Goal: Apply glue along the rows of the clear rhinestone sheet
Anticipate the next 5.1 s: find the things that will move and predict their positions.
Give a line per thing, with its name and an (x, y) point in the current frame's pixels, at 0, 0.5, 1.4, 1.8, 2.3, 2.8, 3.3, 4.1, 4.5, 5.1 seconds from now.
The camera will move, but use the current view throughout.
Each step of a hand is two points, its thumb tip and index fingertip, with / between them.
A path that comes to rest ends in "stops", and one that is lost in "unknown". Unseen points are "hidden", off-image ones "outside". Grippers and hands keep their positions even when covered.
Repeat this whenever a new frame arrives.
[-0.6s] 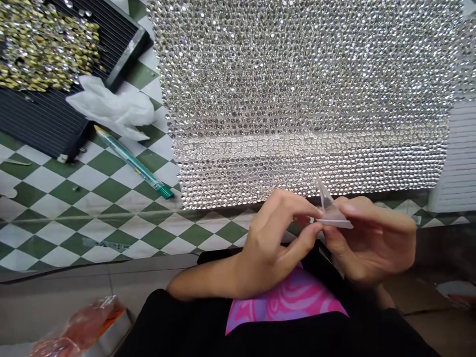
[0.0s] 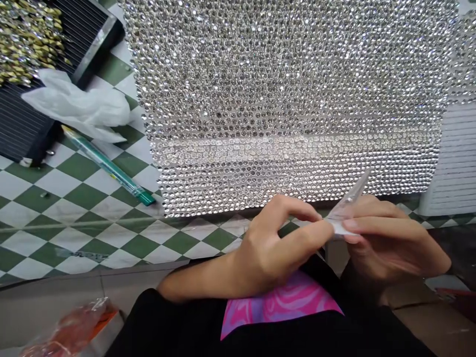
small clear plastic glue cone: (342, 216) (344, 212) (379, 179) (355, 157) (368, 158) (369, 158) (373, 158) (398, 166) (377, 156) (378, 157)
left hand: (325, 237)/(333, 234) (337, 232)/(337, 228) (348, 225)/(354, 238) (341, 234)/(351, 248) (341, 232)/(351, 248) (343, 232)/(353, 249) (342, 231)/(352, 248) (347, 227)/(359, 239) (342, 225)/(354, 239) (341, 225)/(353, 240)
right hand: (338, 229)/(343, 224) (342, 225)/(353, 206) (361, 177)/(373, 170) (347, 152)/(346, 154) (348, 162)/(350, 154) (343, 163)/(351, 153) (350, 159)/(354, 158) (389, 153)/(375, 167) (360, 158)/(362, 148) (357, 149)/(356, 154)

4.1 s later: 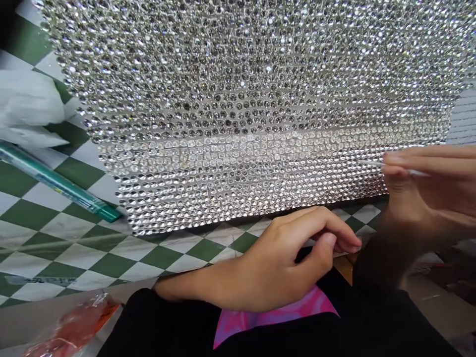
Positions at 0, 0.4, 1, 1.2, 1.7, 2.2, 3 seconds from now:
small clear plastic glue cone: (409, 172) (382, 156) (383, 156) (380, 157) (399, 156) (350, 231) (280, 230)
left hand: (348, 242)/(359, 253) (341, 238)/(354, 252) (340, 238)/(353, 251) (339, 237)/(354, 252) (340, 236)/(354, 250) (337, 243)/(321, 211) (280, 224)/(264, 228)
right hand: (401, 156)/(380, 169) (362, 157)/(366, 146) (359, 146)/(357, 151) (363, 145)/(355, 152) (375, 149)/(367, 149) unknown

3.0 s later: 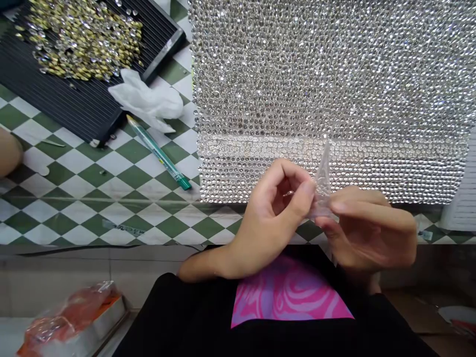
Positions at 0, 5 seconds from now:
small clear plastic glue cone: (322, 196) (391, 167)
left hand: (331, 181)/(311, 193) (390, 228)/(400, 245)
right hand: (316, 219)/(329, 211) (384, 180)/(384, 168)

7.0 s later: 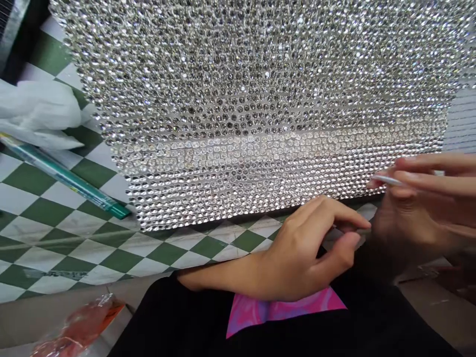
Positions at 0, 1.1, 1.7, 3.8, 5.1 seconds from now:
small clear plastic glue cone: (388, 180) (399, 236) (387, 154) (413, 150) (442, 163)
left hand: (367, 245)/(371, 234) (377, 256)/(391, 249) (376, 237)/(395, 234) (367, 238)/(389, 249) (371, 238)/(389, 245)
right hand: (393, 177)/(388, 176) (392, 257)/(391, 233) (371, 155)/(386, 145) (388, 156)/(400, 136) (429, 165)/(455, 155)

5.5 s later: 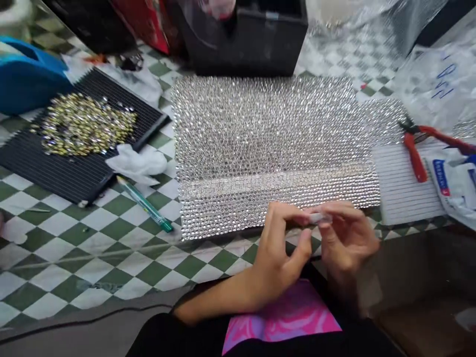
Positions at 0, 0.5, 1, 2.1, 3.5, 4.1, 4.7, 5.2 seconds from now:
small clear plastic glue cone: (318, 218) (295, 223) (304, 225) (280, 224) (293, 220) (291, 218) (276, 198) (314, 214)
left hand: (308, 232)/(310, 222) (286, 226)/(293, 223) (292, 235)/(302, 239) (271, 231)/(280, 227) (284, 237)/(290, 240) (282, 234)/(284, 234) (274, 205)/(268, 203) (317, 209)/(307, 215)
right hand: (320, 223)/(329, 210) (299, 228)/(300, 221) (305, 223)/(311, 206) (288, 237)/(286, 230) (298, 236)/(295, 239) (296, 234)/(292, 235) (281, 213)/(283, 200) (308, 220)/(319, 210)

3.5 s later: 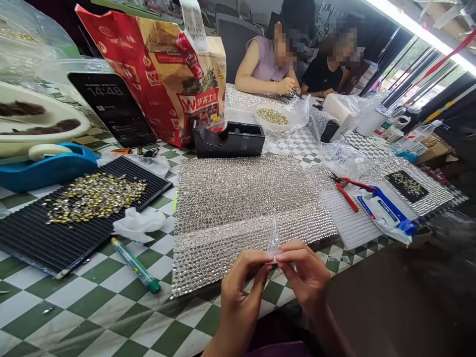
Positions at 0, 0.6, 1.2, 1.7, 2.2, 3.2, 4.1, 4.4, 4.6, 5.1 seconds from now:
small clear plastic glue cone: (274, 248) (273, 247) (260, 232) (286, 238) (303, 239) (321, 216) (317, 217) (317, 217) (326, 214) (323, 216)
left hand: (270, 264)/(274, 264) (268, 262)/(270, 262) (259, 237)/(255, 239) (286, 233)/(283, 240) (300, 235)/(302, 239) (300, 251)/(309, 264) (298, 253)/(307, 264) (298, 253)/(308, 264) (300, 254)/(309, 265) (300, 256)/(310, 268)
right hand: (281, 263)/(277, 262) (279, 262)/(275, 259) (265, 243)/(265, 230) (285, 246)/(286, 232) (303, 239)/(306, 236) (317, 218)/(319, 216) stops

